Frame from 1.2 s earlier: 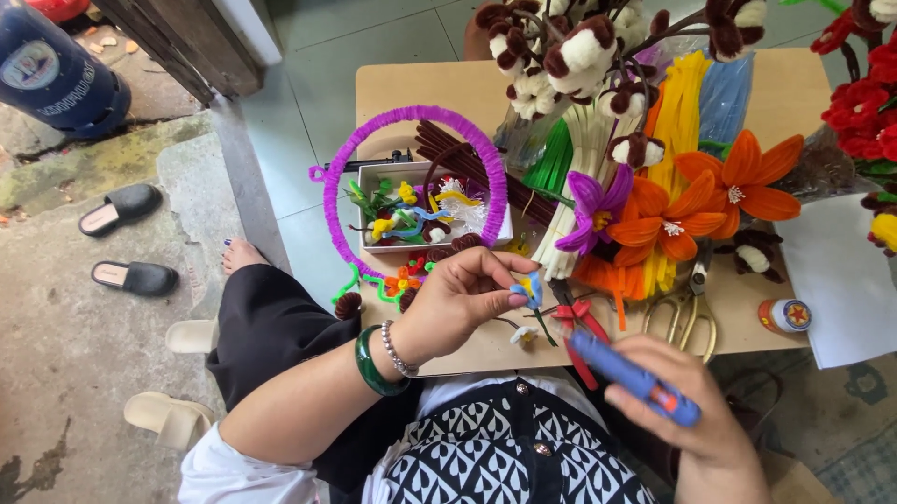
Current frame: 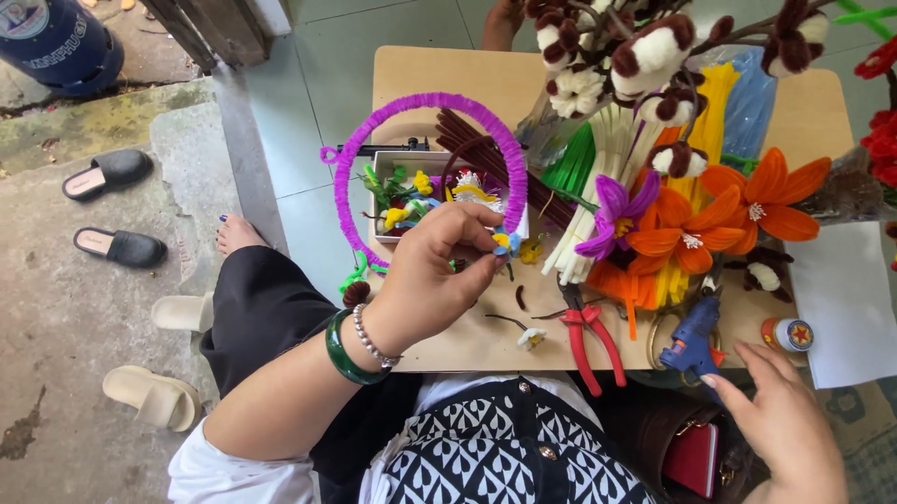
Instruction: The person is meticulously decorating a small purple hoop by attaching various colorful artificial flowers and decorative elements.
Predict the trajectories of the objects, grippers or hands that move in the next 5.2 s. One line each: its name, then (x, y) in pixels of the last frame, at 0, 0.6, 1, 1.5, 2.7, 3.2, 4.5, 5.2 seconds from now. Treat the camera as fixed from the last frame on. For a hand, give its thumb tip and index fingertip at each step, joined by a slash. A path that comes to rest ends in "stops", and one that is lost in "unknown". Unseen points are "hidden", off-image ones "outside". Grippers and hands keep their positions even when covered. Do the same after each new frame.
small blue and yellow pipe-cleaner flower: (506, 244) (516, 242) (537, 226) (556, 227) (508, 225) (517, 219) (520, 185) (523, 186)
left hand: (499, 259)/(489, 256) (511, 254)/(496, 247) (530, 260)/(526, 242) (505, 229)/(502, 239) (502, 256)/(508, 234) (499, 225)/(508, 225) (502, 193)/(507, 186) (505, 190)/(515, 187)
right hand: (711, 372)/(741, 344) (520, 279)/(529, 275) (521, 264)/(527, 271) (532, 265)/(538, 267) (507, 264)/(512, 261) (510, 259)/(514, 257) (523, 247)/(540, 210) (516, 251)/(532, 208)

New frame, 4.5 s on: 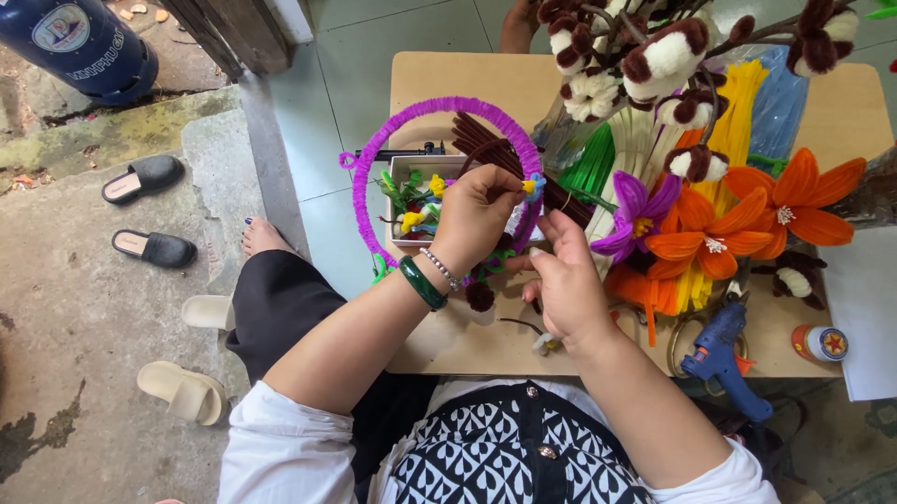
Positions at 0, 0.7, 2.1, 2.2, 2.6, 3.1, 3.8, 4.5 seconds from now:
left hand: (515, 195)/(520, 188) (518, 192)/(528, 190) (522, 199)/(541, 187) (521, 203)/(544, 177) (499, 200)/(508, 168) (380, 168)/(342, 152) (364, 193)/(336, 152) (361, 192)/(332, 152)
right hand: (537, 250)/(555, 212) (529, 254)/(546, 210) (526, 256)/(542, 209) (527, 255)/(542, 207) (535, 261)/(557, 215) (554, 192)/(575, 162) (528, 170)/(548, 171) (533, 180)/(543, 171)

